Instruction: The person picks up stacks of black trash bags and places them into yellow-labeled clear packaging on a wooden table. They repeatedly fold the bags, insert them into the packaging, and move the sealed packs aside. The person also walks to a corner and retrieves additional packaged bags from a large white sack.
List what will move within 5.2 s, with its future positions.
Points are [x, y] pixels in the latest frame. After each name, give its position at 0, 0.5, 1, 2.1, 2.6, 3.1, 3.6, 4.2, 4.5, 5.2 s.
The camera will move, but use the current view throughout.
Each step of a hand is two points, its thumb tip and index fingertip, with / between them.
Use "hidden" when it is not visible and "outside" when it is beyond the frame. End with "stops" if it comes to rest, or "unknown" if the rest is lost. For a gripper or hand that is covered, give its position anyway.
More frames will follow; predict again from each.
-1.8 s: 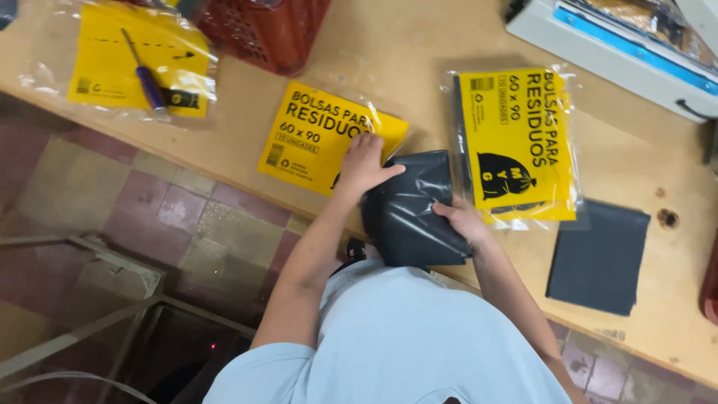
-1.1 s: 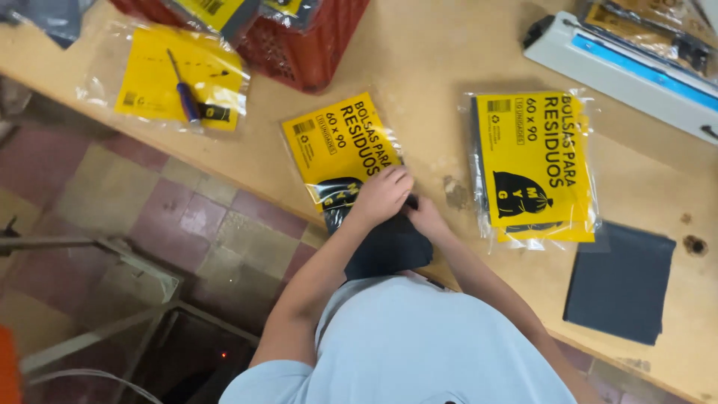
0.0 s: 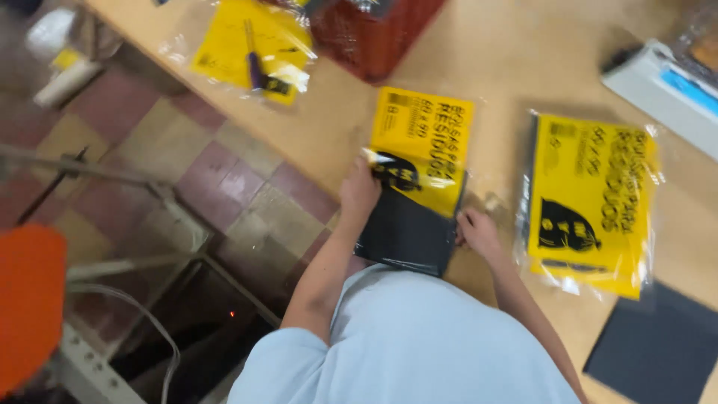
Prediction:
clear package with yellow label: [420, 151] [412, 208] [454, 151] [460, 227] [586, 207] [573, 193] [575, 199] [595, 213] [530, 221] [473, 235]
stack of filled yellow packs: [589, 204] [589, 204] [589, 204] [589, 204] [589, 204] [589, 204] [574, 203] [592, 220] [526, 230] [468, 241]
left hand: [377, 181]/[358, 160] [363, 261]/[359, 251] [373, 186]/[371, 173] [489, 157]/[495, 151] [575, 143]/[581, 128] [576, 126]/[569, 112] [623, 148]/[581, 121] [606, 173]/[565, 165] [512, 200]/[503, 196] [444, 207]/[431, 201]
right hand: [458, 216]/[455, 223] [466, 268]/[467, 275] [528, 200]/[532, 199] [600, 192]/[586, 199] outside [646, 274]/[625, 277] [600, 239]/[582, 246] [639, 242]/[634, 232] [582, 220]/[591, 210] [523, 257]/[510, 232]

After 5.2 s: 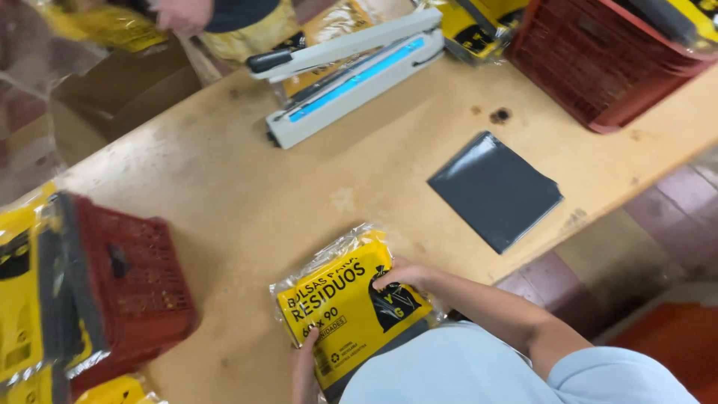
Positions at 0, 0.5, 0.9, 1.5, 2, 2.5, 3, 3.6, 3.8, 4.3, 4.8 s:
clear package with yellow label: [353, 309] [427, 196] [475, 123] [483, 116] stops
stack of filled yellow packs: [357, 315] [426, 203] [470, 129] [474, 122] stops
folded black trash bags: [495, 191] [495, 191] [495, 191] [504, 200] [490, 226] [410, 257] [398, 252] [410, 243] [411, 242] [398, 243] [398, 253]
empty yellow package with dashed line: [112, 392] [112, 392] [112, 392] [112, 392] [112, 392] [112, 392] [112, 392] outside outside outside outside
left hand: [319, 326]/[314, 329] [409, 173]/[370, 169] [449, 114]/[433, 92] [447, 187]/[424, 181] [446, 214]/[433, 215] [349, 295]/[350, 296] [250, 368]/[245, 372] outside outside [227, 368]/[207, 375] [385, 323]/[379, 312]
right hand: [374, 290]/[361, 277] [458, 190]/[462, 186] [503, 122]/[509, 129] [515, 179]/[528, 161] [508, 221]/[509, 206] [443, 230]/[439, 227] [427, 232]/[427, 226] [441, 228]/[447, 229] [444, 227]/[450, 228] [431, 229]/[435, 223] [427, 236]/[430, 232]

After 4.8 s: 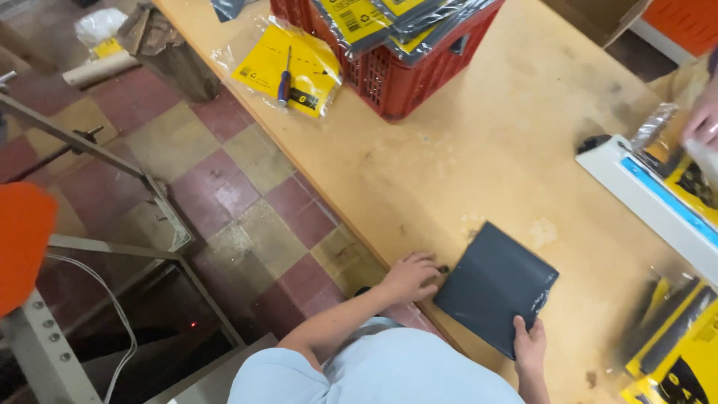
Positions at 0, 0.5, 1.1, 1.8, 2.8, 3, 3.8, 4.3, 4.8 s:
folded black trash bags: [496, 288] [504, 303] [504, 303] hidden hidden hidden hidden hidden hidden
left hand: [436, 288]/[439, 279] [459, 325]/[462, 319] [325, 279]/[331, 276] [160, 193]/[167, 194] [118, 85]/[122, 94] [108, 74]/[113, 84] [88, 67]/[95, 78] [26, 61]/[36, 72] outside
right hand: [518, 315]/[520, 317] [585, 330]/[549, 283] [521, 200]/[449, 170] [236, 58]/[214, 86] outside outside outside outside [58, 14]/[64, 19]

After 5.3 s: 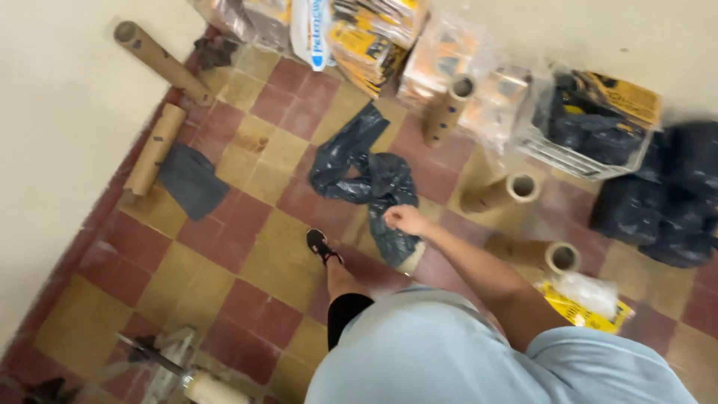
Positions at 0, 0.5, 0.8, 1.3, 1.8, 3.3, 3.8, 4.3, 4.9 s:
translucent white sack of yellow packaging: hidden outside outside outside outside [296, 14] outside outside outside
left hand: [304, 346]/[304, 346] [196, 116]/[199, 122] outside outside outside outside outside outside outside
right hand: [387, 220]/[387, 224] [385, 195]/[391, 202] [337, 107]/[340, 112] outside outside outside outside outside outside

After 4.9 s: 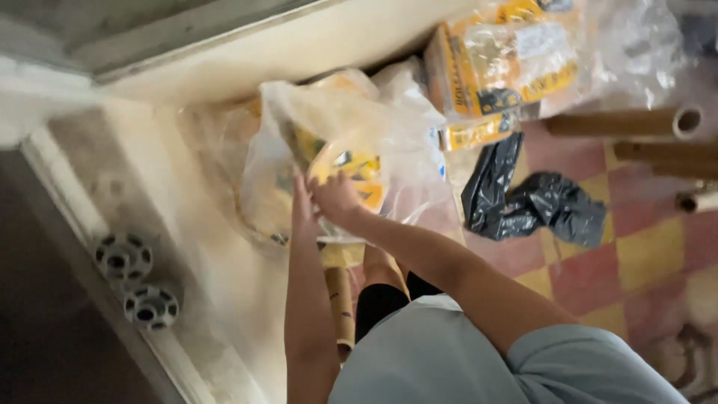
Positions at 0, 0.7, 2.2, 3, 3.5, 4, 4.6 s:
translucent white sack of yellow packaging: [342, 157] [335, 153] [312, 153] stops
white shopping bag with blue lettering: [406, 88] [406, 88] [435, 123] [445, 121] [476, 110] stops
plastic-wrapped bundle of yellow packaging with white label: [510, 56] [510, 56] [510, 56] [510, 56] [521, 48] [515, 49] [530, 36]
left hand: [305, 174]/[317, 172] [323, 177]/[306, 166] [432, 159]/[435, 148] [436, 153]/[435, 152] [519, 63]/[511, 28] [508, 78]/[498, 69] [519, 79]/[508, 58]
right hand: [320, 211]/[318, 182] [382, 245]/[384, 244] [501, 223]/[496, 222] [455, 234]/[451, 228] [502, 206]/[498, 201] [553, 123]/[550, 122] [526, 102]/[530, 88]

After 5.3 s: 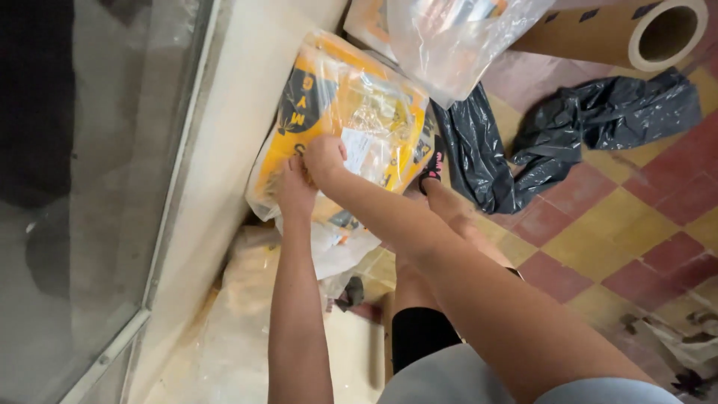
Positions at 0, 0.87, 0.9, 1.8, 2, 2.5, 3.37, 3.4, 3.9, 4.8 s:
plastic-wrapped bundle of yellow packaging with white label: [342, 129] [346, 137] [348, 134] [346, 135] [354, 141] [361, 138] [357, 134] [355, 133] [356, 140] [343, 147]
left hand: [315, 181]/[301, 160] [295, 182]/[290, 194] [295, 182]/[291, 193] [305, 193]/[304, 198] [320, 199]/[316, 207] [325, 200]/[324, 202] [283, 142]/[279, 149] [283, 142]/[279, 149] [337, 151]/[335, 141] [356, 136]/[348, 148]
right hand: [321, 163]/[325, 163] [322, 161]/[328, 165] [321, 160]/[326, 164] [304, 158]/[305, 166] [317, 171]/[320, 180] [317, 150]/[326, 156] [310, 148]/[325, 149] [317, 148]/[329, 145] [367, 131]/[352, 127] [337, 130]/[316, 122]

